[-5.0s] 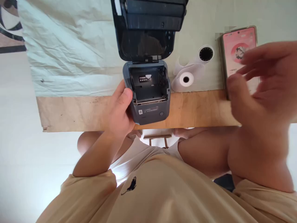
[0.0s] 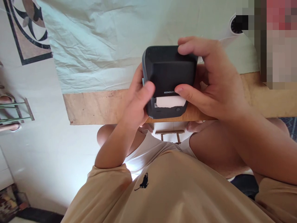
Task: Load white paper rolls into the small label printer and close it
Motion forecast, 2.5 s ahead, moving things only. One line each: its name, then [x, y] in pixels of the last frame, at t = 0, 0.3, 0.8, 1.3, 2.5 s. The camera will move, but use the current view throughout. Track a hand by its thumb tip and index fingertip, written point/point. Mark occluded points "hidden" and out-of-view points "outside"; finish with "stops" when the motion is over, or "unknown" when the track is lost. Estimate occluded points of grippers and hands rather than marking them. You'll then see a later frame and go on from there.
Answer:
small black label printer: [168, 82] [168, 80] [169, 84] [173, 89] [168, 82]
white paper roll with narrow core: hidden hidden [172, 79] [176, 86] [212, 66]
left hand: [148, 77]/[160, 71] [133, 72]/[156, 73] [156, 76]/[158, 65] [155, 87]/[159, 65] [149, 76]/[160, 65]
right hand: [177, 90]/[177, 55] [179, 96]/[181, 57] unknown

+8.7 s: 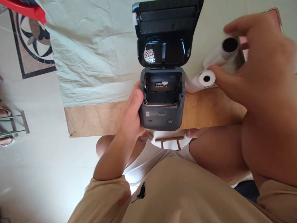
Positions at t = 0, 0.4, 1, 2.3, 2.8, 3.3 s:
white paper roll with narrow core: [203, 81] [203, 84] [197, 85] [175, 88] [162, 96] hidden
right hand: [215, 69]/[225, 33] [193, 93]/[199, 72] [193, 94]/[191, 77] [185, 89]/[177, 84] [172, 120]/[169, 109] unknown

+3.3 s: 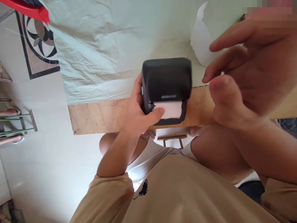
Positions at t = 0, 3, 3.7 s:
white paper roll with narrow core: hidden [237, 43] [197, 73]
left hand: [163, 108]/[154, 80] [144, 79]/[158, 75] [137, 84]/[154, 77]

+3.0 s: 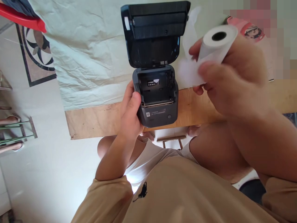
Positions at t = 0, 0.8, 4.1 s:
white paper roll with narrow core: [214, 48] [184, 75] [184, 75]
left hand: [132, 84]/[147, 79] [127, 89]/[144, 81] [156, 116]/[140, 76]
right hand: [199, 68]/[187, 58] [232, 59]/[230, 18] [179, 97]/[205, 109]

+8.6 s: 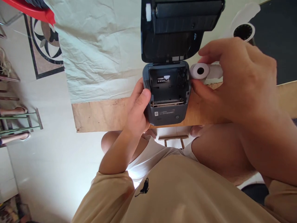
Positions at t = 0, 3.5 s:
left hand: [141, 86]/[158, 80] [163, 101]/[156, 73]
right hand: [197, 77]/[199, 54] [177, 100]/[176, 63]

